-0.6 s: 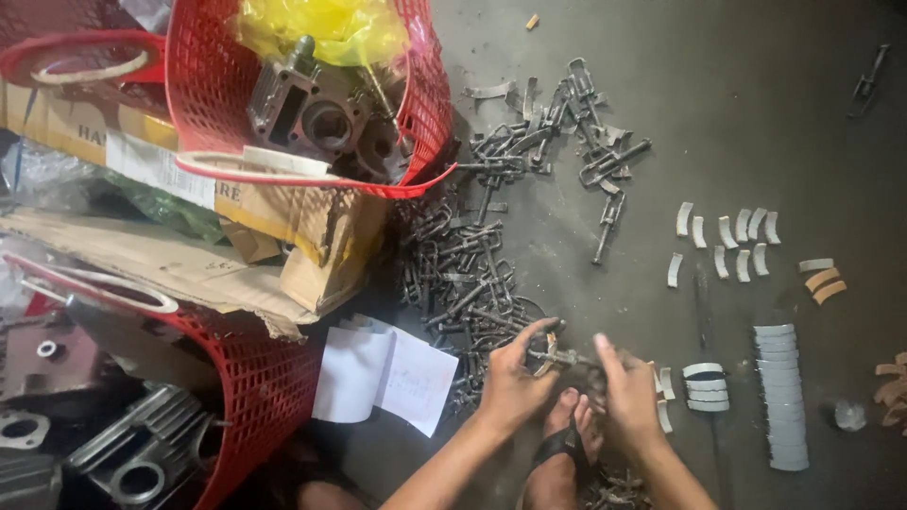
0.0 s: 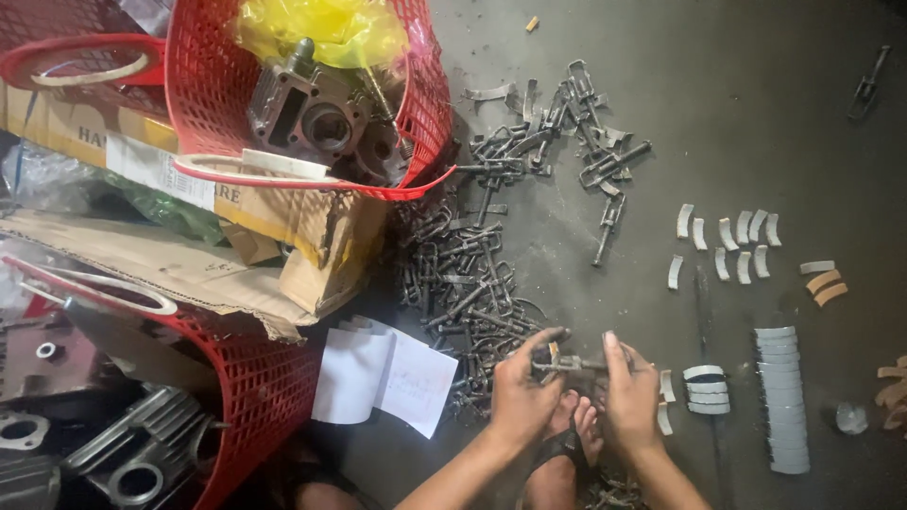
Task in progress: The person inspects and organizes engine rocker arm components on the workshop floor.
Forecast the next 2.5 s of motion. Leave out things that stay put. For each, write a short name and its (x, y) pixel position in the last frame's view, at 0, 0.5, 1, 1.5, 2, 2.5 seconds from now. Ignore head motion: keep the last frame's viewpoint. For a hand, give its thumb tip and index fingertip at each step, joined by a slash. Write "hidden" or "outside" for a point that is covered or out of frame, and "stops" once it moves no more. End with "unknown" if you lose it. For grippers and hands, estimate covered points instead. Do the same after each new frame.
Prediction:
metal screw clamp with curved rocker piece: (571, 366) (566, 359) (547, 367) (548, 365) (536, 362) (537, 378)
left hand: (559, 372)/(558, 333) (555, 368)/(552, 328) (547, 372)/(548, 330) (551, 370)/(554, 331) (524, 365)/(519, 332) (538, 371)/(526, 317)
right hand: (612, 340)/(600, 358) (597, 349)/(593, 358) (566, 367)/(582, 379) (556, 383)/(573, 383) (562, 382)/(576, 366) (565, 394)/(564, 397)

